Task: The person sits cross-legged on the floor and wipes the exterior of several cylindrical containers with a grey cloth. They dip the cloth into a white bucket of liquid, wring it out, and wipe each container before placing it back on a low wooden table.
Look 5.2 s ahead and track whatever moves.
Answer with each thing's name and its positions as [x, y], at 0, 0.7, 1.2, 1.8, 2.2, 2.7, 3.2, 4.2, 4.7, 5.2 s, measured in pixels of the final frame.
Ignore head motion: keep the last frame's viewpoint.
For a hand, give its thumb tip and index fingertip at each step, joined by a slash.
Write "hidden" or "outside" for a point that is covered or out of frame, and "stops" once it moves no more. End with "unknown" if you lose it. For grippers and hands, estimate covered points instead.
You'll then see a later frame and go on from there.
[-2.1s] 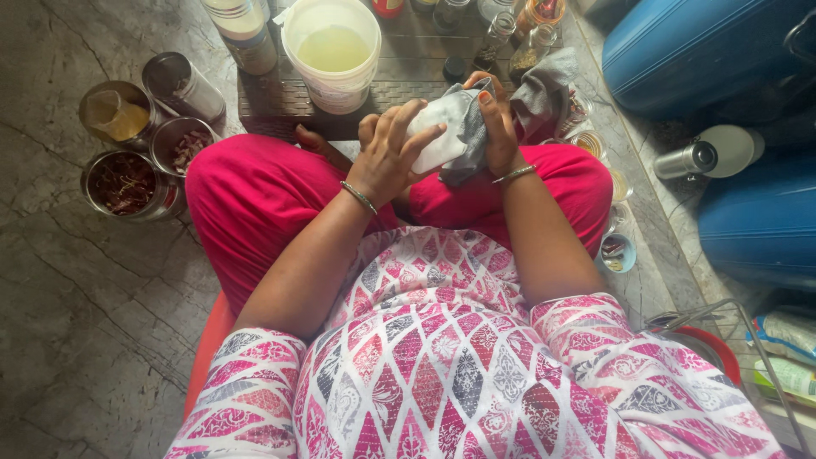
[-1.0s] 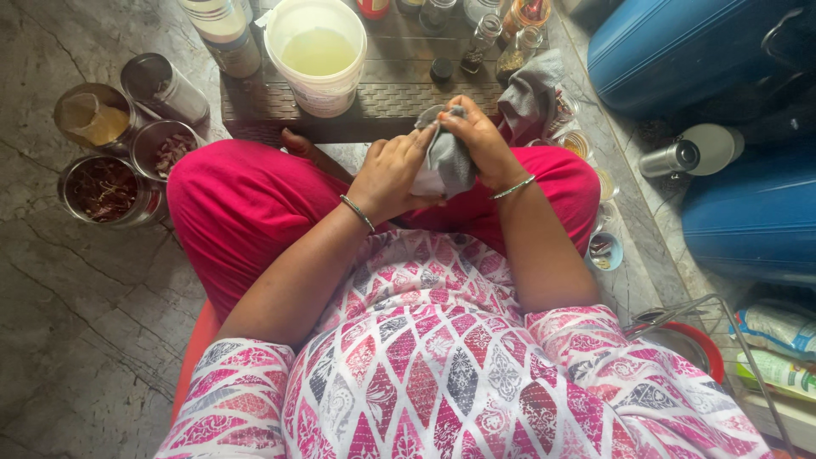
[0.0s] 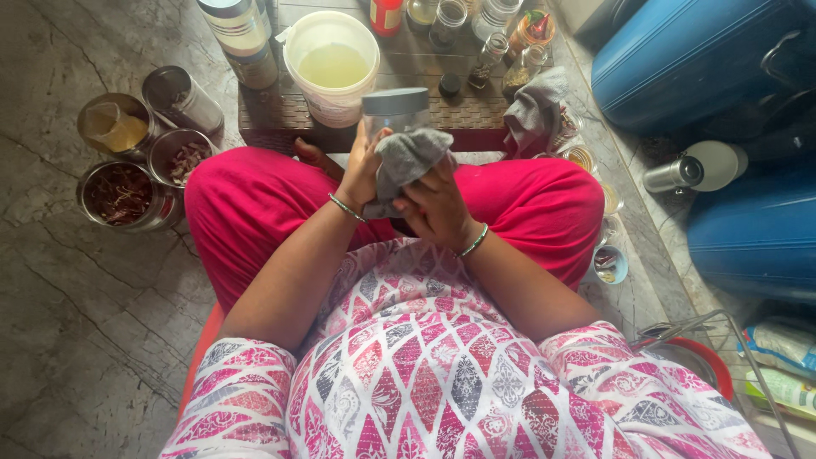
clear jar of white powder with grey lid: [396, 122] [401, 143] [403, 127] [408, 161] [413, 166] [408, 143] [404, 169] [438, 159] [398, 137] [406, 152]
dark grey wiping cloth: [408, 163] [411, 173] [416, 154] [415, 174] [426, 181] [446, 142] [430, 177] [452, 166] [411, 156] [422, 175]
left hand: [381, 131]/[389, 108] [378, 146]/[404, 121] [372, 119]/[412, 123] [377, 137]/[418, 129] [374, 141]/[389, 111] [353, 114]/[413, 104] [353, 129]/[423, 136] [421, 146]/[403, 117] [372, 142]/[401, 133] [391, 177]/[433, 149]
right hand: [398, 203]/[394, 169] [408, 172]/[444, 105] [379, 220]/[372, 167] [425, 171]/[467, 101] [442, 171]/[416, 153] [424, 191]/[425, 169] [413, 213]/[441, 142] [486, 133]/[444, 131] [401, 192]/[417, 138] [419, 187]/[439, 105]

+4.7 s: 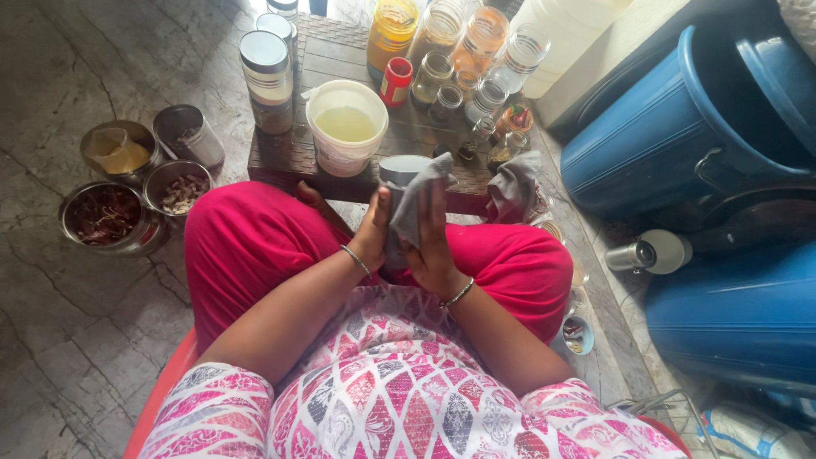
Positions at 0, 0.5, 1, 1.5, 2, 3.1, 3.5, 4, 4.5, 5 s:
clear jar of white powder with grey lid: [404, 191] [412, 203] [419, 204] [436, 227] [456, 243] [437, 205] [454, 220] [438, 196] [436, 200] [420, 206]
dark grey wiping cloth: [417, 207] [428, 222] [426, 228] [427, 276] [480, 211] [452, 258] [457, 268] [537, 200] [452, 206] [434, 213]
left hand: [379, 193]/[403, 190] [396, 224]/[431, 205] [392, 211]/[415, 195] [425, 243]/[394, 170] [452, 282]/[451, 204] [443, 244]/[418, 169] [449, 257]/[439, 188] [435, 232]/[411, 172] [435, 231]/[414, 171] [400, 178]/[425, 199]
right hand: [404, 236]/[423, 192] [425, 231]/[446, 168] [447, 207]/[417, 198] [458, 200]/[422, 189] [462, 204]/[437, 189] [454, 211]/[430, 199] [456, 215]/[437, 202] [511, 190]/[483, 181] [448, 212]/[466, 180] [441, 212]/[444, 172]

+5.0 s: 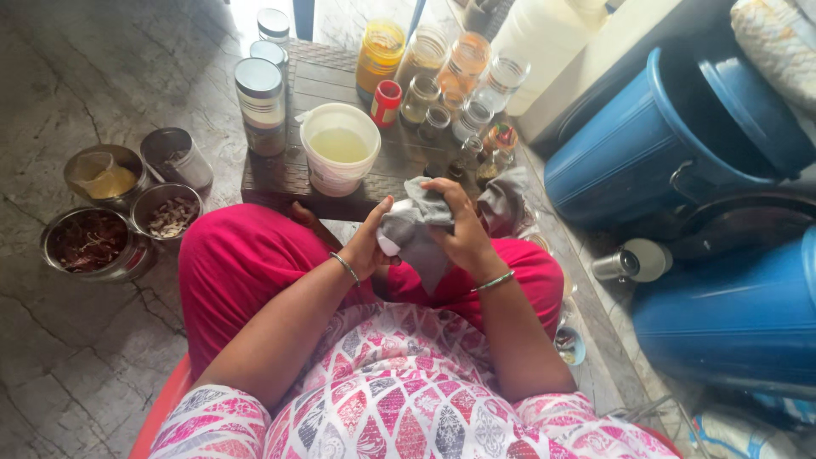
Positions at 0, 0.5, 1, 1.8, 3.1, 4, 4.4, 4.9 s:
clear jar of white powder with grey lid: [405, 223] [410, 207] [410, 189] [418, 207] [391, 208] [408, 226] [398, 202] [379, 217]
dark grey wiping cloth: [420, 229] [418, 201] [432, 209] [405, 236] [382, 245] [408, 260] [412, 233] [392, 254]
left hand: [386, 197]/[411, 216] [365, 214]/[398, 207] [380, 202]/[410, 200] [363, 200]/[412, 197] [371, 204]/[395, 202] [378, 219]/[386, 178] [361, 194]/[389, 191] [350, 183]/[407, 186]
right hand: [426, 227]/[426, 189] [376, 228]/[378, 187] [385, 243]/[414, 192] [414, 223]/[423, 193] [383, 255]/[392, 207] [434, 244]/[407, 222] [404, 235]/[440, 188] [385, 252]/[409, 183]

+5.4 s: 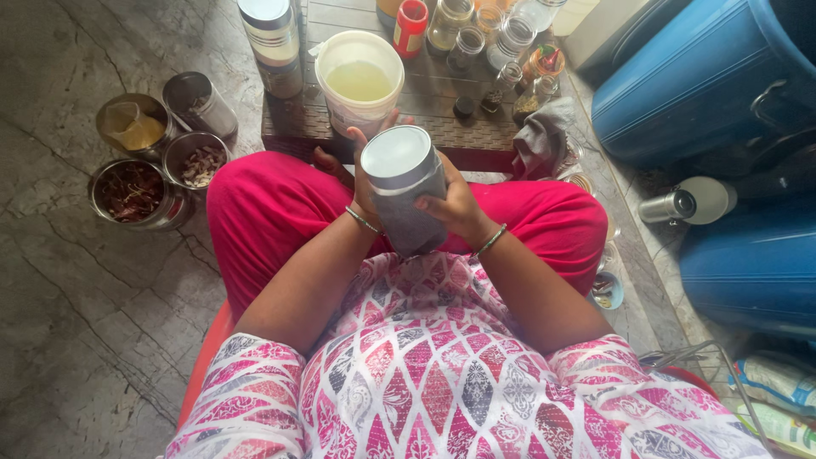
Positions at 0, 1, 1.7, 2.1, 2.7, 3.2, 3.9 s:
clear jar of white powder with grey lid: [403, 176] [416, 139] [441, 170] [443, 177] [433, 154] [432, 161] [426, 153]
dark grey wiping cloth: [414, 219] [408, 186] [448, 218] [462, 222] [462, 217] [445, 174] [444, 210]
left hand: [343, 129]/[400, 111] [397, 138]/[424, 121] [428, 191]/[436, 146] [467, 222]/[456, 153] [450, 193]/[414, 130] [450, 190]/[427, 126] [443, 183]/[413, 121]
right hand: [421, 201]/[415, 146] [423, 198]/[430, 144] [477, 163]/[438, 153] [509, 161]/[447, 156] [471, 171]/[455, 173] [432, 168]/[447, 119] [446, 177]/[442, 135]

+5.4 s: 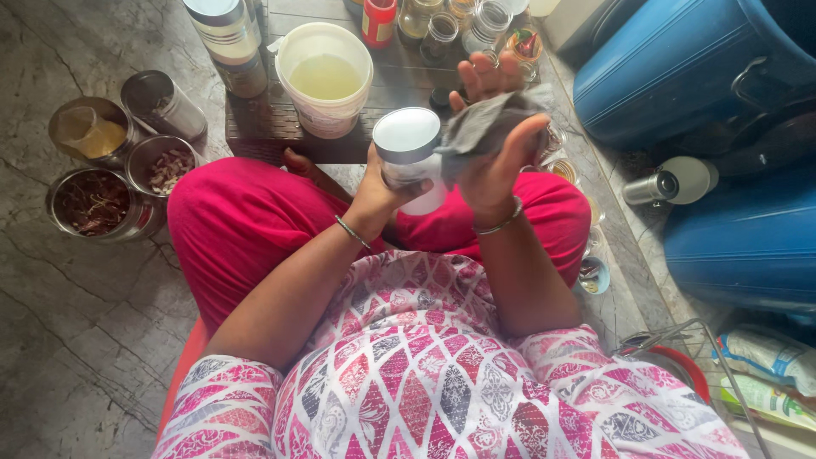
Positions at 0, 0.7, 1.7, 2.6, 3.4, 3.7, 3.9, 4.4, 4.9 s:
clear jar of white powder with grey lid: [411, 159] [389, 156] [378, 151] [413, 166] [421, 169] [399, 154] [402, 171] [405, 186] [409, 173]
dark grey wiping cloth: [487, 125] [437, 177] [463, 155] hidden [424, 227] [449, 158] [442, 160] [430, 141] [422, 151]
left hand: [425, 186]/[395, 132] [381, 167]/[393, 144] [381, 161]/[368, 125] [427, 197]/[400, 133] [431, 207]/[408, 130] [417, 183]/[379, 127] [417, 181]/[385, 138] [386, 181]/[412, 158] [389, 165]/[387, 128]
right hand: [540, 120]/[498, 63] [452, 162]/[432, 136] [511, 133]/[461, 130] [426, 174]/[402, 173] [447, 172]/[409, 180] [468, 144]/[451, 153] [437, 177]/[444, 140] [439, 164]/[431, 133] [456, 186]/[412, 171]

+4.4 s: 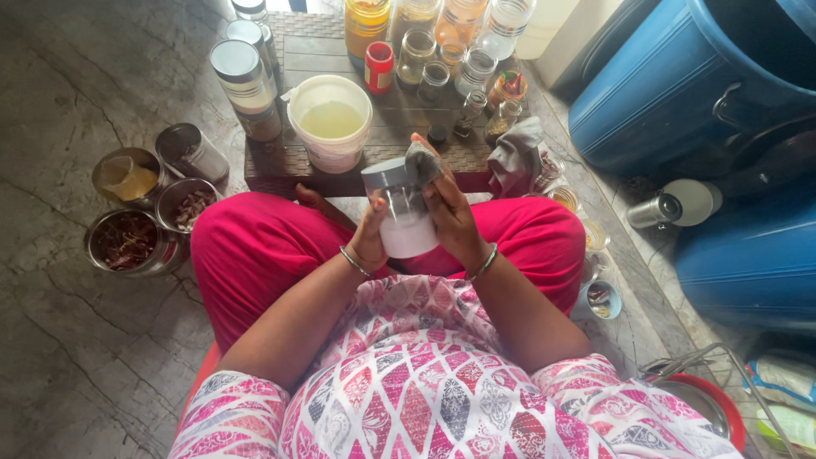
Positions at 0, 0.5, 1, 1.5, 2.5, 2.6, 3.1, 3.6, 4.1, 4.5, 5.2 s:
clear jar of white powder with grey lid: [400, 208] [404, 195] [404, 189] [402, 205] [396, 182] [399, 188] [395, 186] [412, 173] [412, 166] [411, 170] [398, 178]
dark grey wiping cloth: [422, 166] [415, 176] [407, 185] [414, 199] [426, 225] [442, 167] [322, 125] stops
light grey cloth: [516, 154] [516, 154] [516, 154] [516, 154] [516, 154] [516, 154] [516, 154] [509, 157] [529, 156] [445, 107] [391, 169]
left hand: [381, 203]/[407, 183] [383, 188]/[383, 157] [397, 193]/[394, 170] [383, 206]/[391, 172] [412, 195]/[373, 150] [417, 202]/[380, 157] [416, 205]/[374, 161] [428, 206]/[390, 149] [429, 198]/[389, 143] [426, 198]/[403, 157] [412, 190]/[396, 163]
right hand: [430, 186]/[421, 159] [448, 206]/[407, 194] [403, 218]/[410, 178] [435, 202]/[404, 188] [450, 193]/[423, 216] [477, 153]/[442, 156] [335, 115]/[343, 68] [502, 157]/[543, 128] [553, 131]/[555, 124] [444, 181]/[419, 152] [406, 180]/[402, 142]

